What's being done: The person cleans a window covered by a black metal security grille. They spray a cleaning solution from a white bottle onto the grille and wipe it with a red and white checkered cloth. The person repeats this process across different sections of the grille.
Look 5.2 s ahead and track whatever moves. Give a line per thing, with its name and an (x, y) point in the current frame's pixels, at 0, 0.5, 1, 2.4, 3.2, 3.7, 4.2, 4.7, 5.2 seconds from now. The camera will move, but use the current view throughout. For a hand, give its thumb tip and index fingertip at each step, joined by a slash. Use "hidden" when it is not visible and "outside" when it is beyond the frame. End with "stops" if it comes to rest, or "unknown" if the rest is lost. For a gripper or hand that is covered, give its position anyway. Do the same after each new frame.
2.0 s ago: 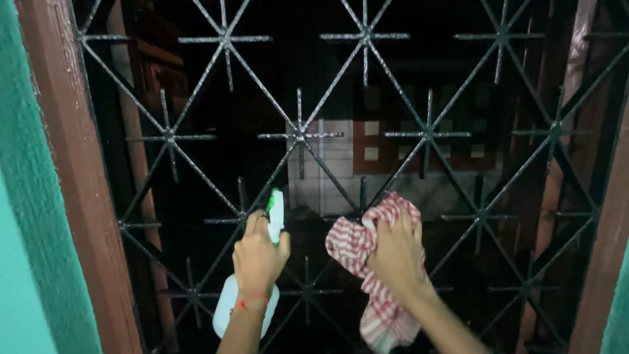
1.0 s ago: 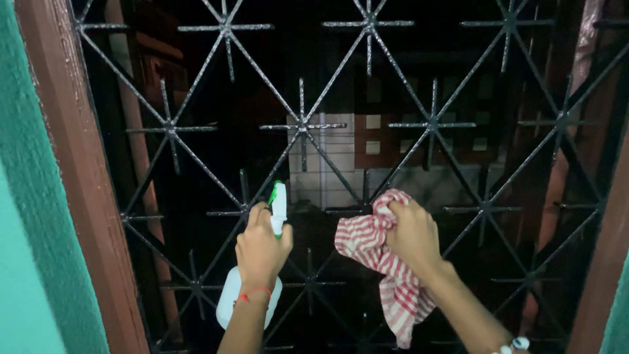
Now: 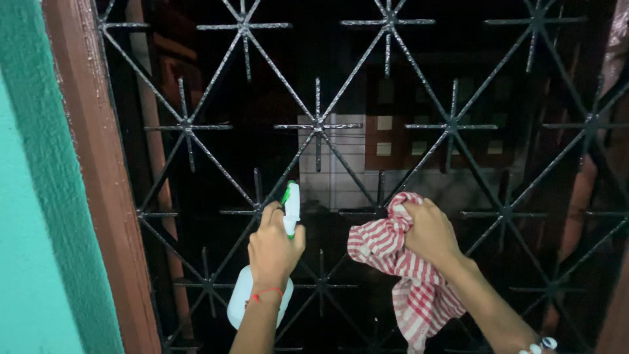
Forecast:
right hand: (413, 227)/(405, 216) (415, 235)/(410, 224) (408, 226)/(405, 219) (392, 227)/(406, 223) (392, 228)/(397, 220) (393, 231)/(400, 219) (391, 230)/(398, 213) (389, 234)/(401, 213) (385, 236)/(404, 216)

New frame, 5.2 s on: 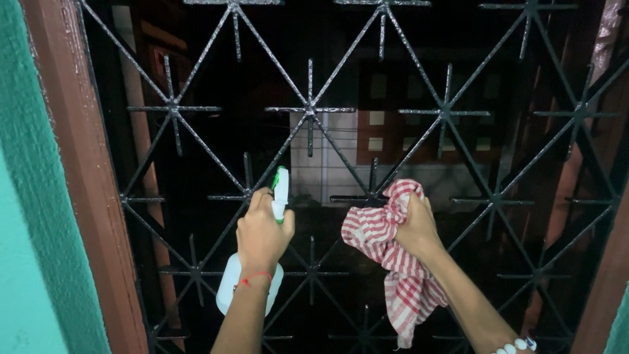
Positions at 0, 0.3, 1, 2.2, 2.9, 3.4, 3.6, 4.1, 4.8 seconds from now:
right hand: (378, 224)/(397, 204) (379, 223)/(398, 204) (386, 218)/(396, 202) (385, 217)/(389, 209) (385, 221)/(393, 209) (385, 222)/(392, 210) (386, 223)/(392, 217) (385, 220)/(394, 209) (387, 219)/(393, 218)

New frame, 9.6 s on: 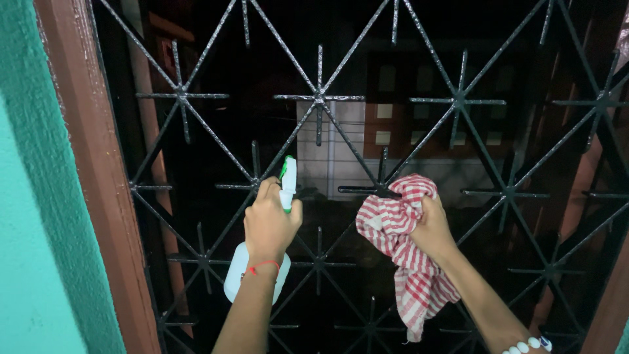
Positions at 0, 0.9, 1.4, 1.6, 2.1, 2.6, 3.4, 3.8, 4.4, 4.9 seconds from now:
red and white checkered cloth: (407, 249) (412, 250) (411, 231) (401, 230) (401, 271) (393, 234) (393, 263) (390, 236) (372, 239) (370, 239)
right hand: (394, 217)/(403, 200) (417, 246)/(413, 239) (400, 219)/(398, 197) (384, 219)/(380, 195) (395, 266)/(392, 250) (385, 229)/(384, 214) (385, 260)/(382, 252) (379, 223)/(379, 213) (356, 215)/(351, 205) (360, 209)/(352, 203)

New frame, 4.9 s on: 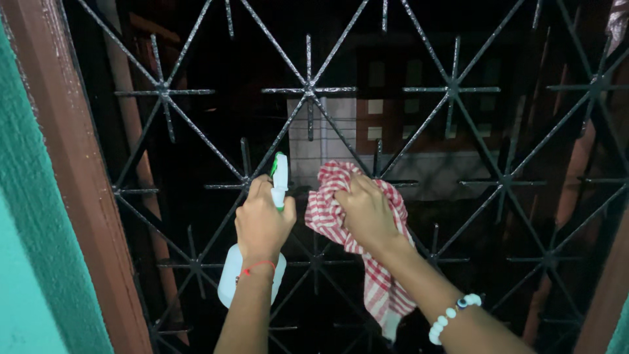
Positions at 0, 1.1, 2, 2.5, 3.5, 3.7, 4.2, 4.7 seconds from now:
red and white checkered cloth: (364, 236) (391, 262) (381, 273) (377, 275) (387, 278) (380, 272) (378, 258) (374, 271)
right hand: (352, 206)/(344, 200) (387, 240)/(384, 233) (383, 251)/(378, 236) (372, 256)/(383, 247) (390, 265)/(383, 240) (385, 252)/(382, 229) (388, 233)/(383, 218) (384, 246)/(384, 237)

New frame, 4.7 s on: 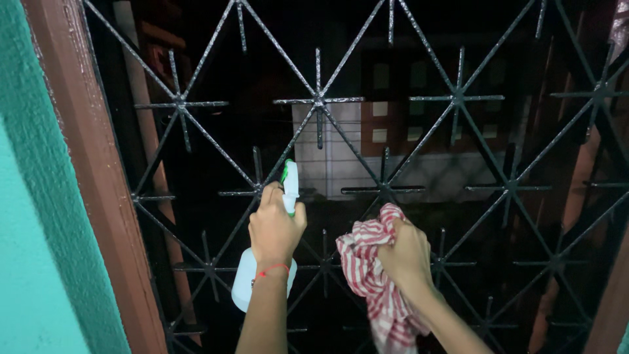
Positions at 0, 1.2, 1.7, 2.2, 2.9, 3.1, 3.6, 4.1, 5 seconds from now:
red and white checkered cloth: (382, 272) (387, 259) (409, 208) (398, 266) (381, 230) (383, 233) (391, 227) (394, 222) (405, 221)
right hand: (393, 248)/(393, 239) (388, 245)/(396, 240) (387, 203)/(406, 176) (395, 279)/(379, 260) (375, 222)/(385, 207) (378, 220)/(389, 202) (399, 196)/(400, 177) (390, 182)/(398, 167) (395, 185)/(398, 163)

